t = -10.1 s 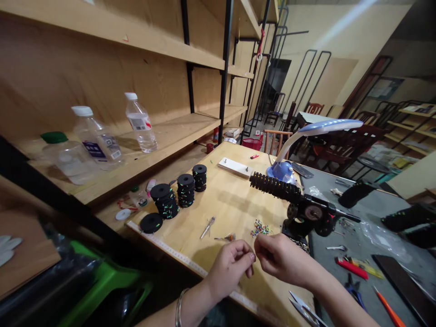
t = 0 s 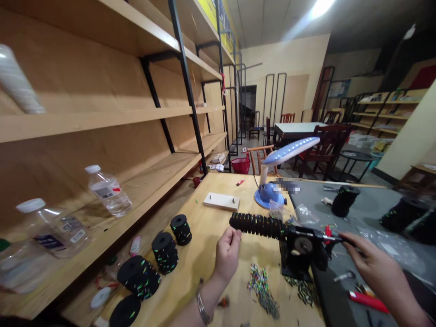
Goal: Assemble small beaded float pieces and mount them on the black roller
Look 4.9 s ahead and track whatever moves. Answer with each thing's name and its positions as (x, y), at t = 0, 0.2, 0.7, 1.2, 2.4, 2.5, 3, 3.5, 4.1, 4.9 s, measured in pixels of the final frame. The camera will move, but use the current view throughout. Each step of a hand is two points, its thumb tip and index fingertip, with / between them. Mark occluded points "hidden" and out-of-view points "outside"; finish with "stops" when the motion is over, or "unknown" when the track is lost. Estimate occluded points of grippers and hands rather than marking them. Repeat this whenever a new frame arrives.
right hand: (343, 241)/(338, 234) (351, 245)/(354, 233) (273, 281)/(271, 287) (273, 272)/(273, 278) (274, 268)/(272, 276) (269, 266)/(268, 273) (244, 234)/(243, 234) (245, 231)/(245, 230) stops

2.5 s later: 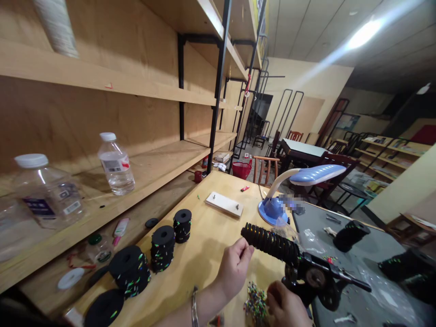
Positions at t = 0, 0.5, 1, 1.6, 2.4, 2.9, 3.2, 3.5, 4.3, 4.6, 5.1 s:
right hand: (270, 292)/(267, 299) (260, 254)/(257, 253) (259, 250)/(257, 248) (257, 251)/(257, 250) (257, 251)/(255, 246) (256, 250)/(255, 245) (256, 247)/(256, 244) (257, 247)/(256, 244) (260, 249)/(261, 240) (257, 243)/(262, 236) (255, 242)/(261, 235)

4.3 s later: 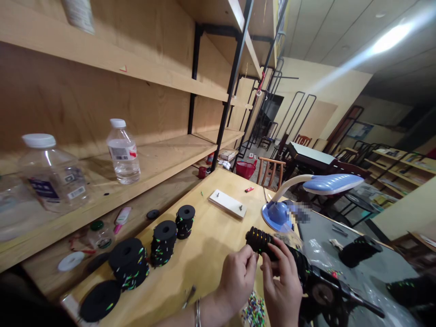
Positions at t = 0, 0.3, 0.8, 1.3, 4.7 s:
left hand: (255, 254)/(253, 269) (254, 253)/(252, 268) (253, 253)/(253, 268) (246, 269)/(242, 287) outside
right hand: (266, 257)/(267, 247) (264, 251)/(268, 243) (262, 249)/(267, 242) (269, 269)/(270, 260) outside

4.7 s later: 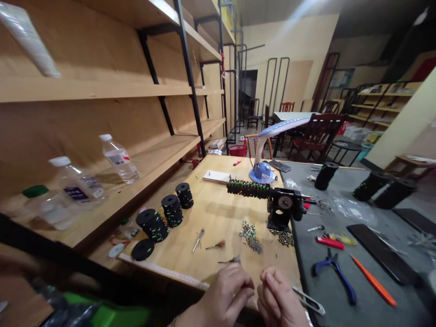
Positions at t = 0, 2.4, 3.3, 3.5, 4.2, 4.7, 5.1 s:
orange-wrapped wire bundle: (217, 245) (226, 289) (231, 314) (227, 317) (223, 308) (225, 310) (228, 318)
left hand: (251, 290)/(255, 295) (230, 300)/(222, 305) (243, 324)/(233, 324) (242, 321)/(236, 326) (238, 310)/(232, 318) (238, 312)/(233, 321) (240, 322)/outside

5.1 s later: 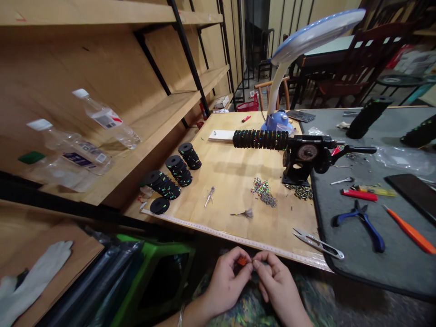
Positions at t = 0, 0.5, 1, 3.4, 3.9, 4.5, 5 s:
orange-wrapped wire bundle: (242, 261) (242, 261) (237, 261) (232, 192) stops
white-wrapped wire bundle: (209, 196) (209, 196) (209, 196) (209, 196) (212, 189) (228, 246) (239, 265)
left hand: (254, 263)/(251, 267) (256, 263)/(251, 266) (253, 263)/(253, 267) (240, 234)/(242, 243) (210, 195)/(214, 192) (231, 238)/(231, 234) (240, 262)/(242, 256)

